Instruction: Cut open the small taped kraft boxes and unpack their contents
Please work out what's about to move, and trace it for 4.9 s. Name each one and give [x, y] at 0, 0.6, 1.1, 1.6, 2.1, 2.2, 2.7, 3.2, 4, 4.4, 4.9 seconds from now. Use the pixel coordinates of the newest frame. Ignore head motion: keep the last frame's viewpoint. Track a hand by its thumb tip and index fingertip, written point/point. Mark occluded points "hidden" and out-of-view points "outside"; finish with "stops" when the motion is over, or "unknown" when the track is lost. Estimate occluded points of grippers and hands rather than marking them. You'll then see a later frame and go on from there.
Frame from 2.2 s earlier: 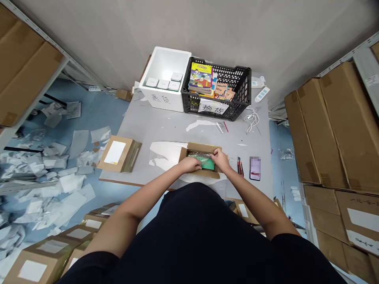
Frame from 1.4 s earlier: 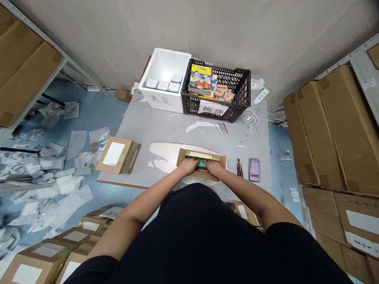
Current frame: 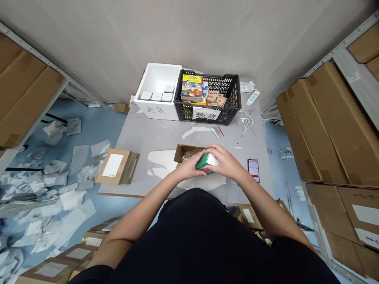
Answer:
green and white product box: [207, 162] [194, 191] [168, 197] [169, 190] [170, 191] [170, 190] [171, 188] [167, 190] [169, 204] [169, 204] hidden
left hand: [205, 175]/[206, 152] [199, 198]/[195, 176] [176, 201]/[174, 182] [177, 195]/[176, 179] [179, 196]/[176, 176] [178, 193]/[175, 176] [171, 188]/[173, 178] [169, 183]/[170, 188] [164, 181]/[164, 171] [174, 202]/[174, 175] [162, 201]/[182, 182]
right hand: [206, 167]/[203, 154] [195, 199]/[187, 180] [169, 188]/[165, 180] [176, 187]/[174, 184] [177, 192]/[176, 189] [177, 191]/[177, 189] [180, 191]/[178, 184] [177, 186]/[176, 184] [189, 187]/[195, 165] [188, 180]/[187, 161] [187, 170]/[178, 159]

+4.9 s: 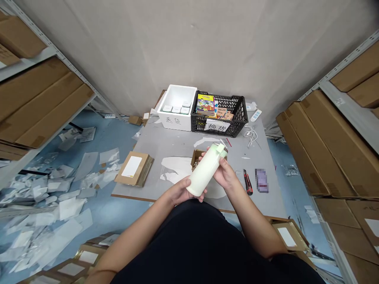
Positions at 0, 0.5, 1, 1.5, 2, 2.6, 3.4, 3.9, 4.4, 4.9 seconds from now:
pale green bottle: [206, 170] [206, 171] [200, 172] [205, 182] [208, 194] [199, 188] [194, 192] [196, 189] stops
left hand: [196, 183]/[205, 175] [196, 185]/[203, 175] [199, 193]/[198, 173] [201, 201]/[197, 177] [195, 193]/[187, 179] [190, 184]/[192, 180] [190, 184]/[192, 182] [189, 183]/[190, 182] [193, 181]/[191, 181] unknown
right hand: [218, 156]/[207, 152] [215, 160]/[206, 154] [210, 164]/[211, 147] [207, 187]/[212, 164] [212, 200]/[216, 179] [201, 193]/[206, 177] [196, 200]/[190, 188] [195, 198]/[190, 188] [252, 185]/[259, 182] [254, 182]/[261, 181]

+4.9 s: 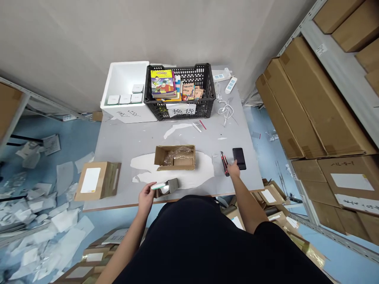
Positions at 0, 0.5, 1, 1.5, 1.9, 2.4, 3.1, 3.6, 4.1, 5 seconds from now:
green and white product box: [165, 188] [166, 189] [163, 191] [163, 193] [163, 191] [165, 189] [109, 177] [78, 77] [115, 80] [126, 90]
right hand: [230, 164]/[238, 161] [203, 178]/[202, 170] [171, 189]/[168, 175] [174, 193]/[164, 188] [170, 196]/[165, 190] [170, 198]/[169, 179] [118, 186]/[114, 163] [88, 89]/[83, 61] [117, 85]/[118, 72] [187, 137]/[191, 132]

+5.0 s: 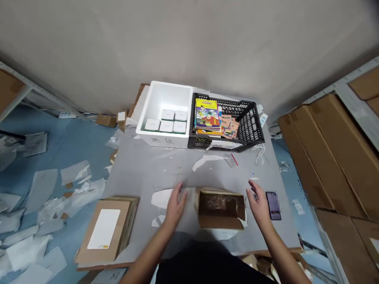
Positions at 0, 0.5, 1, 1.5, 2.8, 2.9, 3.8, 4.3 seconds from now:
small kraft box with plastic lining: [220, 209] [220, 208] [230, 253] outside hidden hidden hidden hidden
left hand: [185, 193]/[183, 182] [204, 212]/[204, 210] [210, 259]/[207, 248] outside outside outside outside/[193, 266] outside/[95, 273]
right hand: [248, 191]/[248, 182] [240, 219]/[235, 214] [261, 276]/[251, 254] outside outside outside outside/[231, 278] [130, 225]/[132, 212]

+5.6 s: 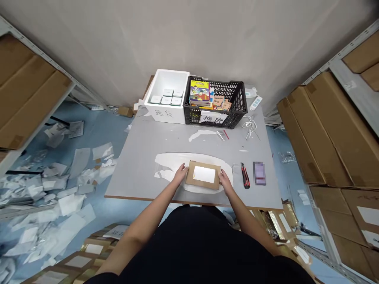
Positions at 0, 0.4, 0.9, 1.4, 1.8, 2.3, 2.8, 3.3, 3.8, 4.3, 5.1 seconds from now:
small taped kraft box with white labels: [203, 176] [208, 171] [210, 169] [210, 172] [208, 166] [207, 179] [208, 175] [207, 179] stops
red and black utility knife: [245, 176] [245, 176] [245, 176] [245, 176] [245, 176] [245, 176] [245, 176] [245, 176] [244, 173] [236, 172] [206, 178]
left hand: [189, 168]/[188, 165] [189, 168]/[190, 168] [194, 164]/[194, 162] [195, 162]/[196, 163] [195, 167]/[192, 164] [192, 171]/[191, 171] [194, 175]/[192, 173] [195, 181]/[192, 172] [200, 191]/[205, 185] [200, 194]/[206, 185] [200, 197]/[205, 185]
right hand: [219, 173]/[219, 170] [228, 172]/[224, 171] [230, 169]/[225, 168] [230, 166]/[225, 164] [224, 170]/[225, 165] [224, 175]/[221, 173] [225, 176]/[225, 173] [225, 182]/[224, 174] [246, 179]/[248, 175] [237, 178]/[238, 171] [211, 182]/[201, 178]

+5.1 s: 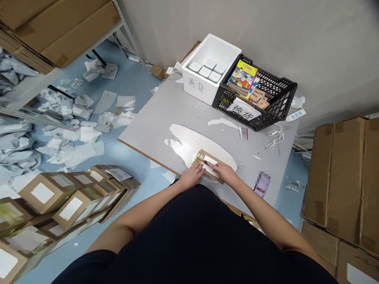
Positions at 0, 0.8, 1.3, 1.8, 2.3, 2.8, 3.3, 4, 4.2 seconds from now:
red and black utility knife: [210, 165] [211, 165] [213, 167] [220, 171] [237, 182] [242, 186] [242, 190] [241, 188] [241, 187]
left hand: [198, 178]/[207, 170] [199, 177]/[207, 170] [198, 177]/[207, 170] [198, 176]/[206, 170] [197, 176]/[205, 170] [199, 175]/[206, 170] [204, 175]/[213, 167] [205, 174]/[218, 162] [205, 174]/[219, 162]
right hand: [214, 170]/[207, 163] [217, 171]/[207, 164] [221, 174]/[210, 166] [229, 177]/[217, 169] [249, 191]/[233, 179] [253, 196]/[237, 183] [241, 199]/[241, 188] [235, 191]/[236, 183] [236, 191]/[237, 183]

